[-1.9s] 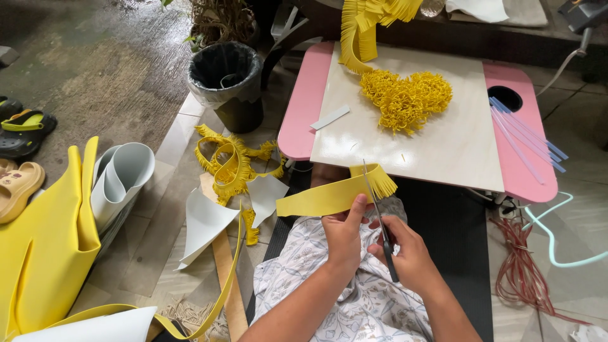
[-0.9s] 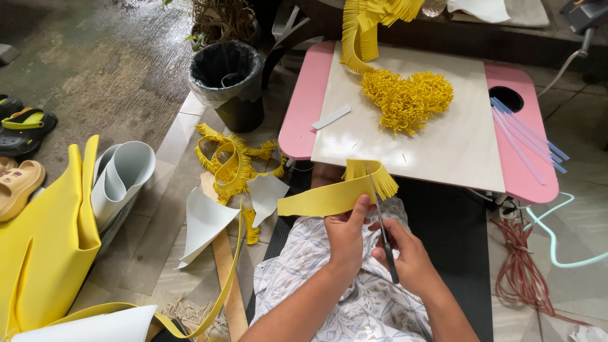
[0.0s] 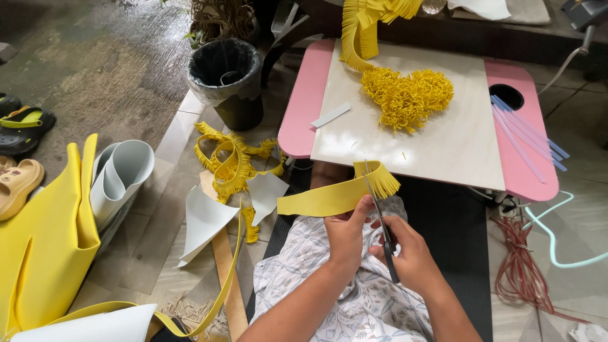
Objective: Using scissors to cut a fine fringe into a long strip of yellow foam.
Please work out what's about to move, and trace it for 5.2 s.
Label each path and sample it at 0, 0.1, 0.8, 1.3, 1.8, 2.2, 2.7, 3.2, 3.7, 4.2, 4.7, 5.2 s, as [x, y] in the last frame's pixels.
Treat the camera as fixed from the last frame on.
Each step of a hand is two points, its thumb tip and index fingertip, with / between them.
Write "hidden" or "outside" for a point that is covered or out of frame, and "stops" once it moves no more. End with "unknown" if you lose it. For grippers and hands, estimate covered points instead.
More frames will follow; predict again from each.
left hand: [368, 200]/[365, 197] [367, 200]/[363, 195] [369, 200]/[363, 195] [373, 204]/[370, 203] [376, 206]/[374, 207] [370, 202]/[368, 201] [366, 198]/[362, 196] [362, 196]/[356, 193] [363, 196]/[357, 189] [366, 197]/[361, 194] [367, 196]/[362, 193] [366, 196]/[360, 188]
right hand: [365, 249]/[373, 228] [365, 246]/[372, 232] [368, 250]/[372, 236] [383, 247]/[372, 225] [382, 241]/[374, 223] [385, 247]/[367, 225] [370, 246]/[367, 234] [376, 251]/[364, 233] [369, 248]/[367, 234] [367, 247]/[369, 236] [371, 250]/[367, 234] [386, 251]/[369, 232]

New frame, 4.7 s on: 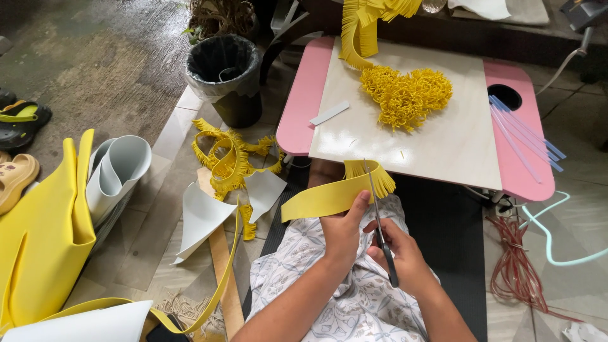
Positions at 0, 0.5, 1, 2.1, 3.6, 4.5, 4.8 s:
black-handled scissors: [380, 228] [383, 229] [384, 226] [382, 233] [384, 236] [388, 238] [391, 239]
long yellow foam strip, partly fringed: [334, 197] [335, 195] [335, 198] [336, 197] [342, 201] [345, 203] [346, 206]
left hand: [365, 196]/[360, 192] [364, 196]/[358, 188] [368, 200]/[363, 193] [364, 200]/[362, 195] [369, 207]/[364, 198] [375, 208]/[371, 204] [380, 212]/[376, 205]
right hand: [369, 250]/[365, 234] [383, 252]/[366, 232] [372, 250]/[371, 237] [385, 260]/[368, 236] [374, 265]/[370, 241] [371, 260]/[373, 237] [374, 259]/[378, 247]

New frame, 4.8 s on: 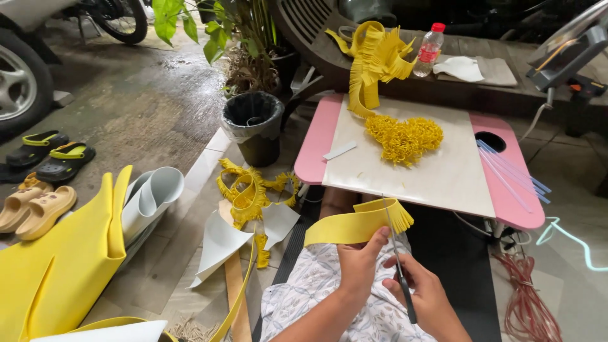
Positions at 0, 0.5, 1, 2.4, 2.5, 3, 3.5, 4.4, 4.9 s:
black-handled scissors: [397, 262] [401, 264] [402, 265] [436, 266] [435, 266] [428, 267] [423, 270] [418, 278] [420, 279]
long yellow foam strip, partly fringed: [356, 227] [353, 229] [356, 227] [370, 224] [369, 224] [369, 231] [360, 234] [360, 246] [352, 251]
left hand: [385, 231]/[381, 226] [384, 231]/[376, 224] [387, 233]/[382, 228] [351, 219]/[340, 196] [350, 219]/[341, 195] [356, 223]/[349, 200] [351, 227]/[356, 219] [342, 235]/[353, 229] [365, 250]/[368, 226]
right hand: [382, 279]/[385, 272] [387, 280]/[391, 275] [391, 278]/[389, 275] [419, 285]/[421, 265] [421, 286]/[420, 265] [412, 287]/[413, 264] [408, 290]/[409, 268] [404, 302]/[404, 278] [407, 301]/[405, 279]

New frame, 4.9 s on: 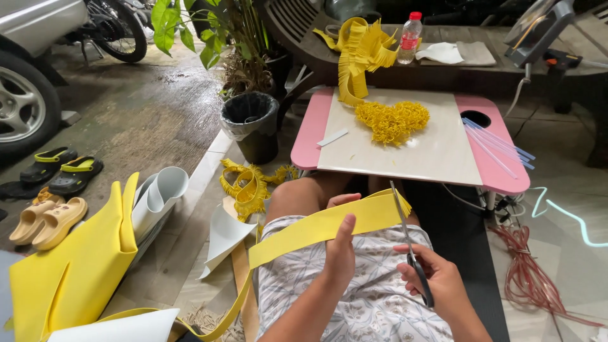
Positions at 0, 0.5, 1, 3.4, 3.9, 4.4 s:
black-handled scissors: [409, 248] [423, 248] [437, 253] [401, 209] [398, 217] [379, 222]
long yellow foam strip, partly fringed: [342, 220] [335, 235] [357, 238] [353, 210] [342, 201] [334, 173]
left hand: [353, 217]/[356, 198] [402, 249]/[390, 238] [411, 286]/[406, 256] unknown
right hand: [397, 267]/[396, 250] [410, 267]/[409, 251] [421, 269]/[421, 253] [387, 234]/[397, 207] [387, 242]/[393, 220] [382, 249]/[379, 227]

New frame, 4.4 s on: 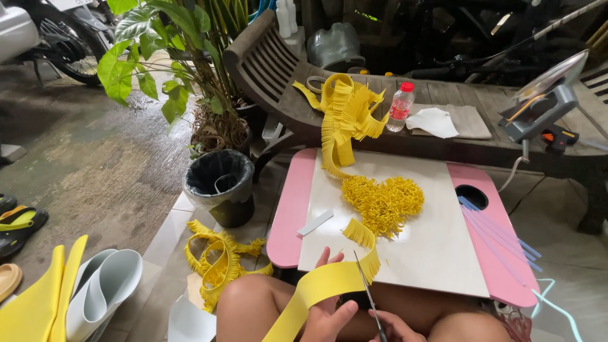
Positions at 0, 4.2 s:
black-handled scissors: [372, 306] [360, 312]
left hand: [355, 302]/[328, 253] [360, 297]/[355, 287]
right hand: outside/[373, 312] [363, 339]/[354, 325]

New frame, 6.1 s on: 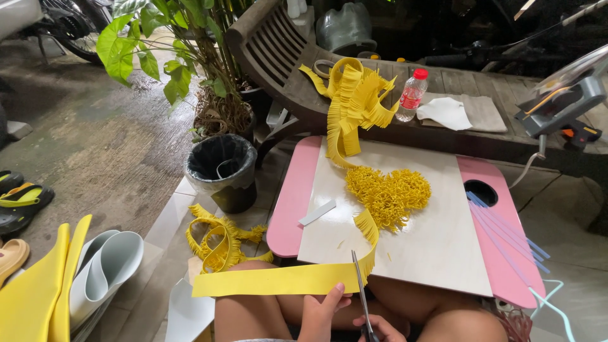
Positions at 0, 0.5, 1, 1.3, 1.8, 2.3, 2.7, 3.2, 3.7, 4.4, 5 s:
black-handled scissors: [365, 309] [374, 319] [370, 321] [368, 317] [370, 319] [369, 316] [367, 317] stops
left hand: [340, 285]/[335, 278] [348, 282]/[348, 275] [346, 282]/[348, 276] [347, 282]/[349, 278] [348, 282]/[349, 277] [347, 283]/[348, 279] [348, 285]/[348, 282] [348, 283]/[349, 281] [348, 284]/[349, 283] stops
right hand: [363, 337]/[358, 320] outside/[362, 321] [369, 340]/[355, 321] [363, 338]/[355, 321] [365, 338]/[356, 321] [356, 341]/[358, 325] outside/[359, 320] stops

